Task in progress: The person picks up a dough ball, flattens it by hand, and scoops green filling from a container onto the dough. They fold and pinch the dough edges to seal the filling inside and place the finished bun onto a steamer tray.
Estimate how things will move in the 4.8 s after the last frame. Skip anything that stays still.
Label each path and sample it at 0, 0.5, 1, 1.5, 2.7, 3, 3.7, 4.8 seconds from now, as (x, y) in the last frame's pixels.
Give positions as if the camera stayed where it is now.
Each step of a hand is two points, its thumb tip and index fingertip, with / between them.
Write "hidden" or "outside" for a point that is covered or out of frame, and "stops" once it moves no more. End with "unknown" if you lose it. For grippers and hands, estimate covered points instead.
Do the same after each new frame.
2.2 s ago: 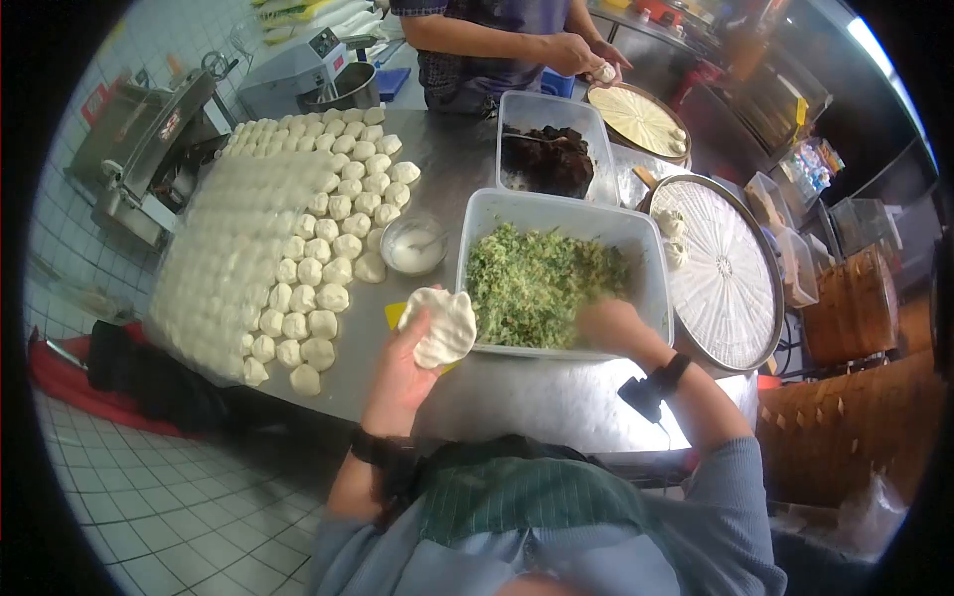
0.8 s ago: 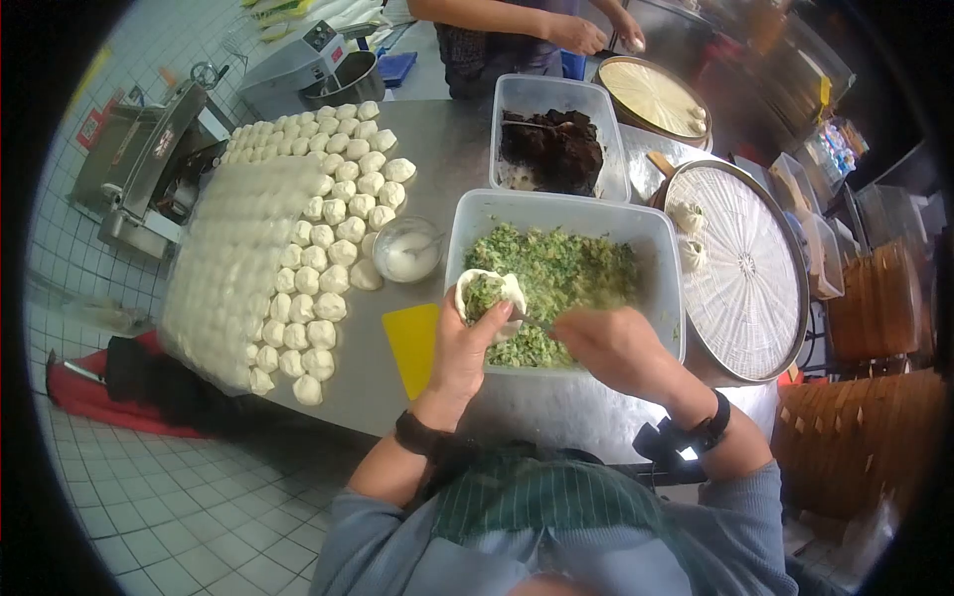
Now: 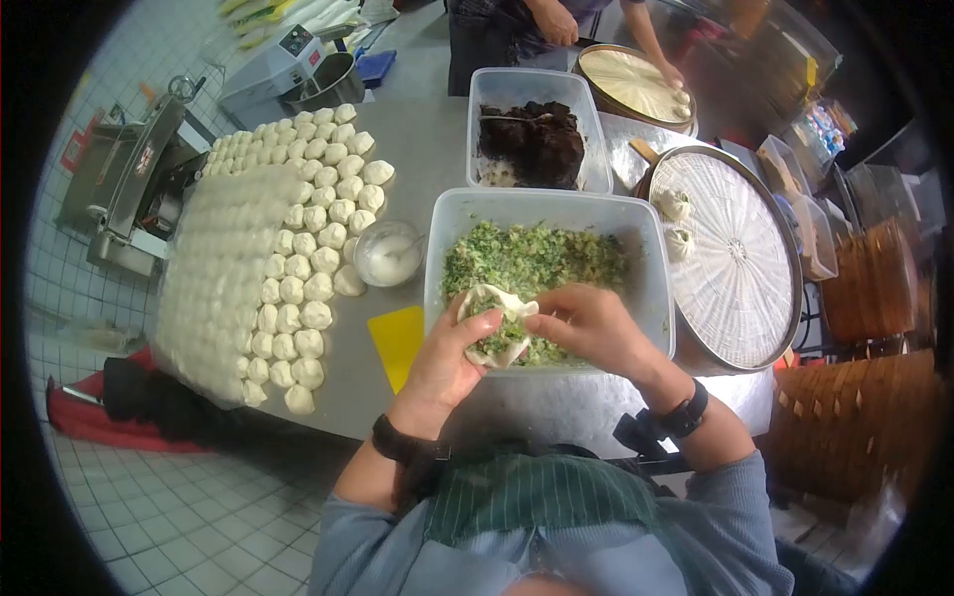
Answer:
white dough bun: (496, 326) (504, 341) (509, 343) (509, 341) (508, 338) (504, 336) (499, 335) (490, 343)
left hand: (493, 311)/(503, 285) (505, 329)/(512, 301) (523, 354)/(527, 333) (511, 337)/(523, 310) (507, 348)/(519, 317) (500, 337)/(511, 302) (492, 336)/(508, 292) (443, 260)/(518, 308)
right hand: (535, 320)/(536, 309) (529, 331)/(529, 312) (530, 346)/(530, 331) (536, 333)/(536, 314) (529, 342)/(526, 319) (526, 334)/(526, 306) (526, 331)/(523, 312) (526, 340)/(517, 325)

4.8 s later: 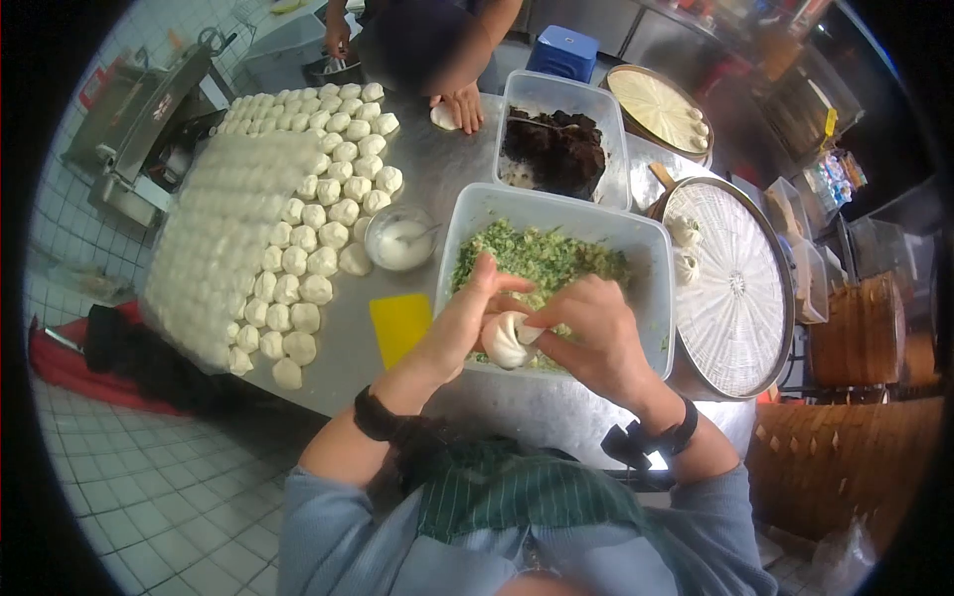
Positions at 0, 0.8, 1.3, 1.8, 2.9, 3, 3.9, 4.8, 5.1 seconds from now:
white dough bun: (508, 338) (510, 342) (504, 346) (475, 338) (429, 309) (442, 308) (571, 374) (694, 329) (696, 319)
left hand: (474, 250)/(537, 307) (495, 276)/(538, 319) (491, 272)/(527, 332) (466, 278)/(496, 339) (395, 255)/(455, 293) (407, 254)/(466, 292) (567, 292)/(589, 347) (450, 296)/(489, 304) (321, 348)/(351, 343)
right hand: (544, 339)/(539, 324) (540, 344)/(536, 334) (531, 353)/(527, 338) (493, 368)/(487, 352) (490, 247)/(493, 243) (496, 261)/(495, 255) (603, 381)/(587, 348) (692, 326)/(702, 304) (778, 265)/(784, 238)

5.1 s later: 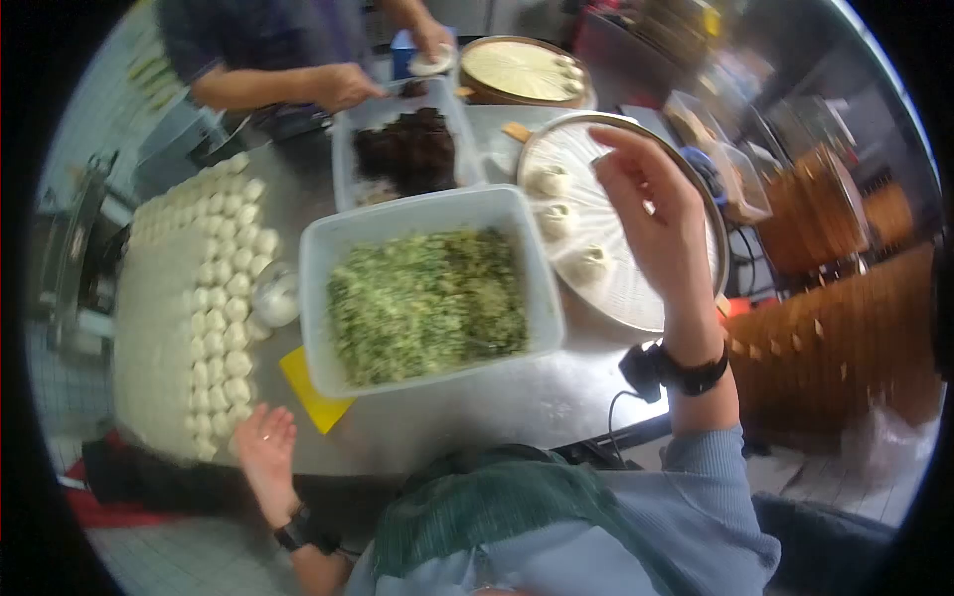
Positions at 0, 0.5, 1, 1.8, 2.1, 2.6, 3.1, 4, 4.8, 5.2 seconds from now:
white dough bun: (258, 326) (258, 326) (255, 319) (279, 432) (280, 445) (289, 429) (283, 442) (301, 377) (311, 352) (356, 333)
left hand: (240, 415)/(266, 402) (245, 450)/(258, 448) (241, 463)/(253, 460) (284, 434)/(283, 426) (259, 437)/(258, 438) (271, 421)/(280, 428) (234, 435)/(243, 435) (289, 365)/(296, 347) (285, 333)/(303, 321) (355, 319)/(354, 305)
right hand: (604, 174)/(600, 138) (244, 391)/(245, 379) (249, 332)/(248, 317) (281, 427)/(285, 418) (285, 441)/(264, 424) (319, 461)/(293, 447) (274, 433)/(277, 421) (419, 306)/(423, 307) (418, 316)/(418, 317) (437, 328)/(432, 319)

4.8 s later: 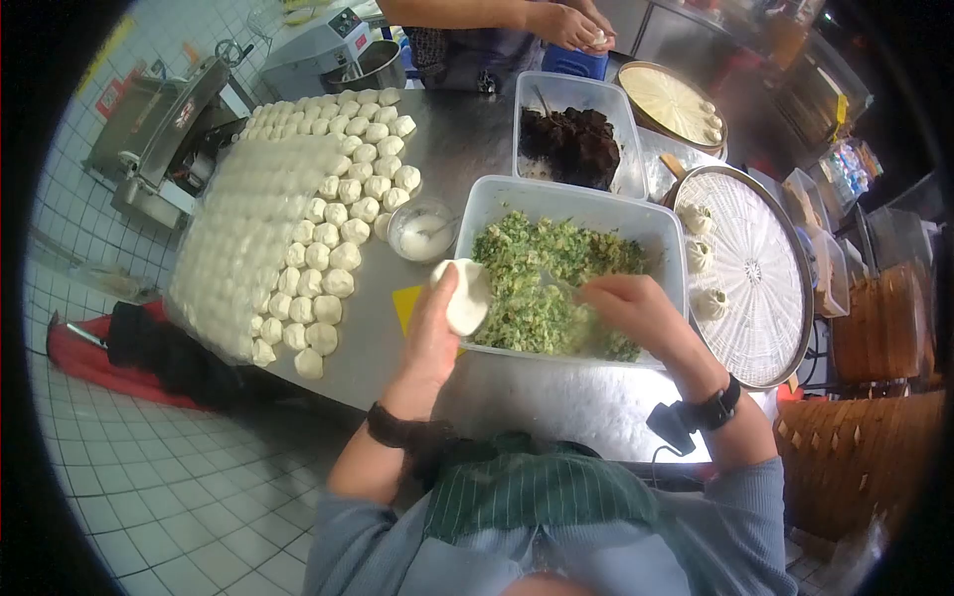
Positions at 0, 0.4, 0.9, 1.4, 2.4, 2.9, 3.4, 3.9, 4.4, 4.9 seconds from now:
white dough bun: (462, 295) (512, 292) (525, 301) (524, 286) (539, 323) (545, 314) (542, 326) (541, 318) (541, 323) (541, 311)
metal filling spoon: (563, 286) (580, 278) (595, 298) (618, 303) hidden hidden hidden hidden hidden hidden
left hand: (446, 268)/(462, 263) (521, 279)/(518, 266) (531, 290)/(534, 274) (529, 272)/(529, 256) (551, 318)/(559, 300) (544, 299)/(563, 282) (546, 322)/(561, 286) (544, 328)/(562, 296) (534, 325)/(555, 304) (541, 317)/(558, 294)
right hand: (590, 297)/(582, 298) (613, 312)/(610, 303) (614, 333)/(604, 304) (634, 313)/(632, 308) (569, 314)/(570, 297) (575, 305)/(577, 286) (566, 317)/(567, 296) (559, 313)/(562, 293) stops

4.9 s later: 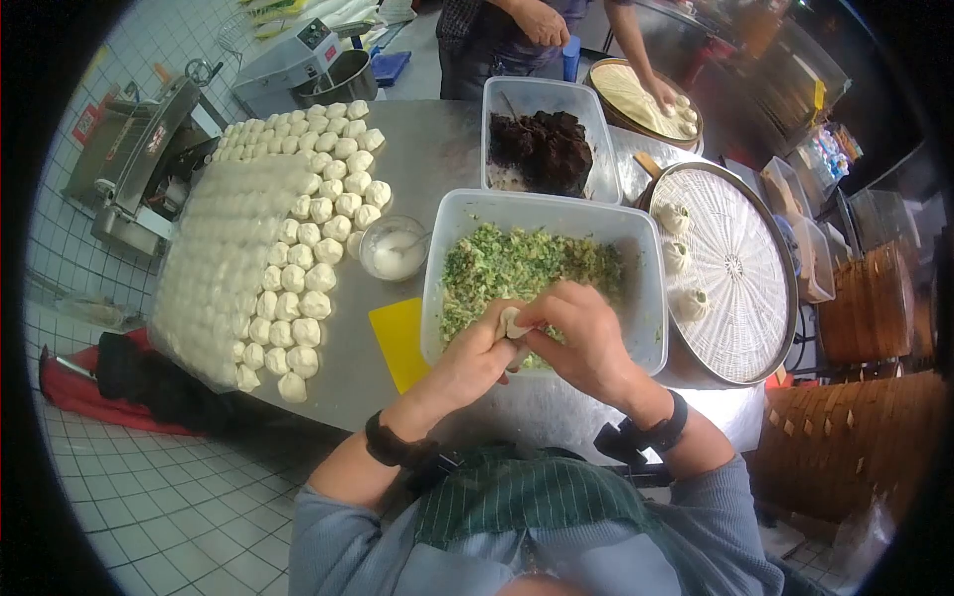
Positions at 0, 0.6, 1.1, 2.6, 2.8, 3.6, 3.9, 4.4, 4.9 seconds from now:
white dough bun: (513, 331) (508, 336) (492, 349) (462, 366) (436, 364) (384, 334) (412, 316) (490, 351) (555, 344)
left hand: (514, 337)/(531, 311) (508, 342)/(524, 313) (482, 280)/(516, 333) (443, 294)/(490, 347) (418, 296)/(464, 346) (355, 283)/(414, 319) (385, 264)/(442, 300) (473, 275)/(522, 324) (537, 280)/(582, 324)
right hand: (531, 334)/(532, 319) (530, 337)/(522, 320) (520, 347)/(512, 324) (492, 367)/(488, 350) (469, 371)/(455, 352) (469, 249)/(469, 245) (476, 262)/(476, 253) (521, 346)/(514, 329) (604, 330)/(588, 292)

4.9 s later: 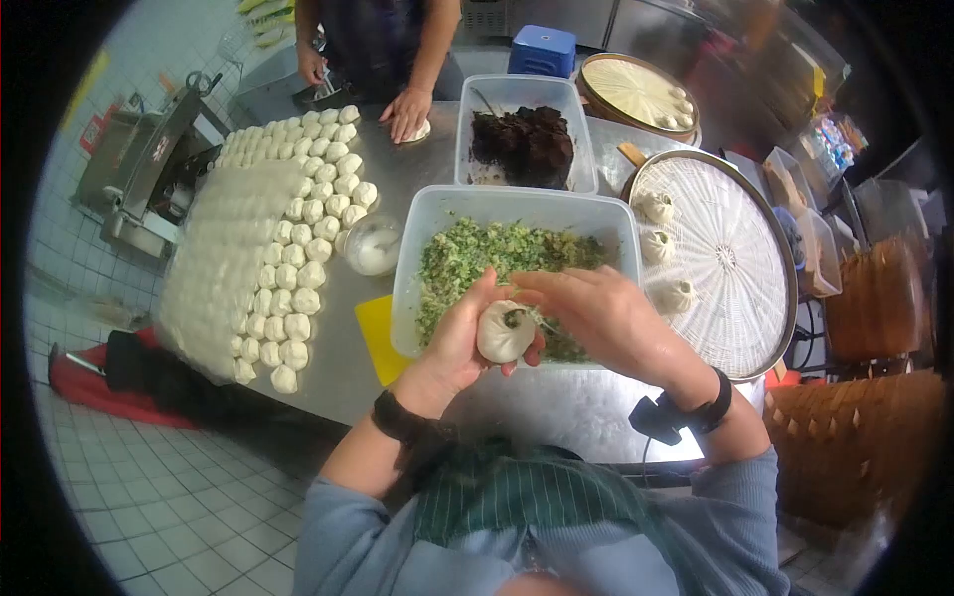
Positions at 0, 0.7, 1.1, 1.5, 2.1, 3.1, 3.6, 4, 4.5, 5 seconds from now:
white dough bun: (505, 331) (703, 199) (665, 174) stops
white dough bun: (285, 380) (285, 380) (285, 380) (285, 380) (285, 380) (331, 383) (333, 389) (340, 378) (312, 397) (354, 355)
metal filling spoon: (563, 340) (563, 340) (563, 340) hidden hidden hidden hidden hidden hidden (559, 321)
left hand: (488, 268)/(539, 311) (516, 257)/(542, 271) (418, 281)/(454, 285) (315, 316)/(351, 305) (278, 391)/(285, 389) (315, 391)/(322, 384) (317, 375)/(327, 376) (326, 357)/(335, 361) (275, 365)/(296, 364) (330, 339)/(357, 322)
right hand: (552, 315)/(530, 276) (692, 206)/(698, 182) (659, 184)/(658, 165) (666, 159)/(674, 135) (294, 346)/(293, 336) (312, 380)/(319, 370) (333, 399)/(314, 372) (354, 412)/(341, 394) (303, 387)/(309, 376) (564, 323)/(572, 321)

